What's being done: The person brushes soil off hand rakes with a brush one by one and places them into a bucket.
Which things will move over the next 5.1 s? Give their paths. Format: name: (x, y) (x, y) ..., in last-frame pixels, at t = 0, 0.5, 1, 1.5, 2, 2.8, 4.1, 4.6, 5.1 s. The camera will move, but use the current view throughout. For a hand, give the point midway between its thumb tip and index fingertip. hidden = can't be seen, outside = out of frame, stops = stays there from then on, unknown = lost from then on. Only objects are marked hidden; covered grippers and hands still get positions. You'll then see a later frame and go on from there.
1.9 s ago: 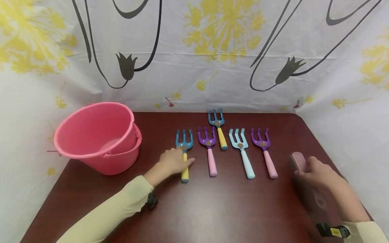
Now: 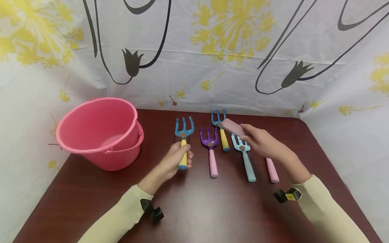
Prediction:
pink cleaning brush: (238, 131) (215, 128) (204, 133) (200, 136) (198, 135) (201, 128) (202, 122) (207, 123) (212, 125)
right hand: (243, 134) (223, 130) (212, 133) (207, 135) (206, 138) (209, 132) (209, 127) (213, 127) (218, 127)

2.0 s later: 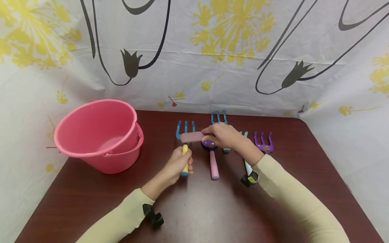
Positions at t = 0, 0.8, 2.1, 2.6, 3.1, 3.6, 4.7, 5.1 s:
blue hand rake with yellow handle: (185, 147) (184, 148) (183, 148) (182, 147) (178, 144) (176, 139) (172, 143) (172, 143)
pink cleaning brush: (198, 136) (201, 129) (203, 124) (207, 125) (213, 126) (216, 125) (209, 123) (196, 128)
left hand: (195, 152) (193, 152) (192, 152) (191, 151) (187, 149) (182, 145) (171, 150) (172, 150)
right hand: (207, 139) (209, 134) (209, 128) (214, 128) (219, 128) (223, 128) (216, 126) (204, 133)

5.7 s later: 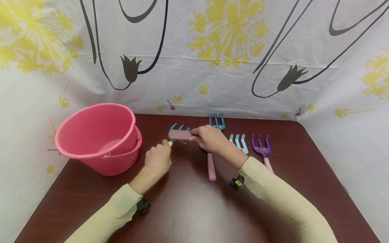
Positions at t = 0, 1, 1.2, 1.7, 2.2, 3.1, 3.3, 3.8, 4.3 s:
blue hand rake with yellow handle: (170, 144) (169, 143) (167, 143) (167, 143) (168, 141) (167, 139) (165, 137) (164, 131) (155, 121)
pink cleaning brush: (186, 136) (198, 121) (201, 120) (209, 126) (224, 135) (238, 138) stops
left hand: (170, 153) (168, 154) (167, 154) (167, 155) (168, 152) (166, 151) (165, 148) (164, 141) (156, 130)
right hand: (198, 139) (204, 126) (207, 124) (215, 130) (231, 139) (244, 144) stops

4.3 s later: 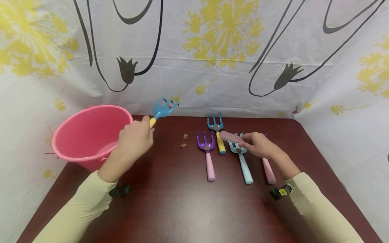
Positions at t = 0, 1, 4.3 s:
blue hand rake with yellow handle: (153, 122) (100, 112) (98, 138)
left hand: (153, 131) (103, 121) (98, 139)

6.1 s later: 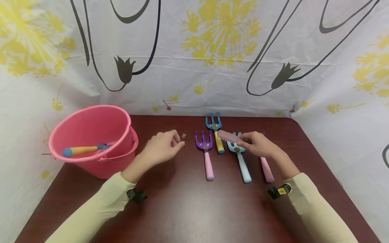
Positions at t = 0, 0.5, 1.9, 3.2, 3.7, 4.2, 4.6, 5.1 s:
purple hand rake with pink handle: (207, 155) (207, 155) (207, 155) (204, 152) (203, 148) (198, 142) (194, 139) (187, 143)
pink cleaning brush: (234, 138) (235, 137) (243, 139) (250, 141) (248, 140) (244, 138) (237, 133) (217, 128)
left hand: (185, 144) (198, 152) (213, 158) (208, 156) (208, 153) (206, 147) (203, 143) (198, 148)
right hand: (243, 145) (243, 144) (251, 146) (258, 147) (256, 147) (252, 145) (245, 138) (225, 130)

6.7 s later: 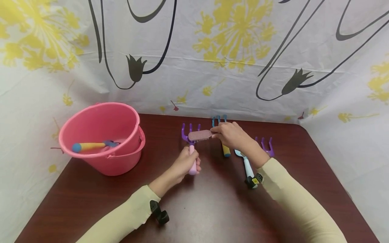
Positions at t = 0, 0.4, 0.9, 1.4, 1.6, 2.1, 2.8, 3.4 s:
purple hand rake with pink handle: (191, 148) (190, 148) (189, 147) (189, 148) (189, 148) (190, 148) (186, 146) (176, 137)
pink cleaning brush: (205, 135) (204, 134) (204, 131) (203, 135) (203, 136) (209, 127) (218, 128) (225, 129)
left hand: (201, 154) (200, 154) (198, 153) (198, 153) (199, 153) (199, 153) (196, 151) (183, 143)
right hand: (215, 135) (214, 135) (213, 132) (213, 135) (213, 138) (218, 131) (228, 130) (234, 132)

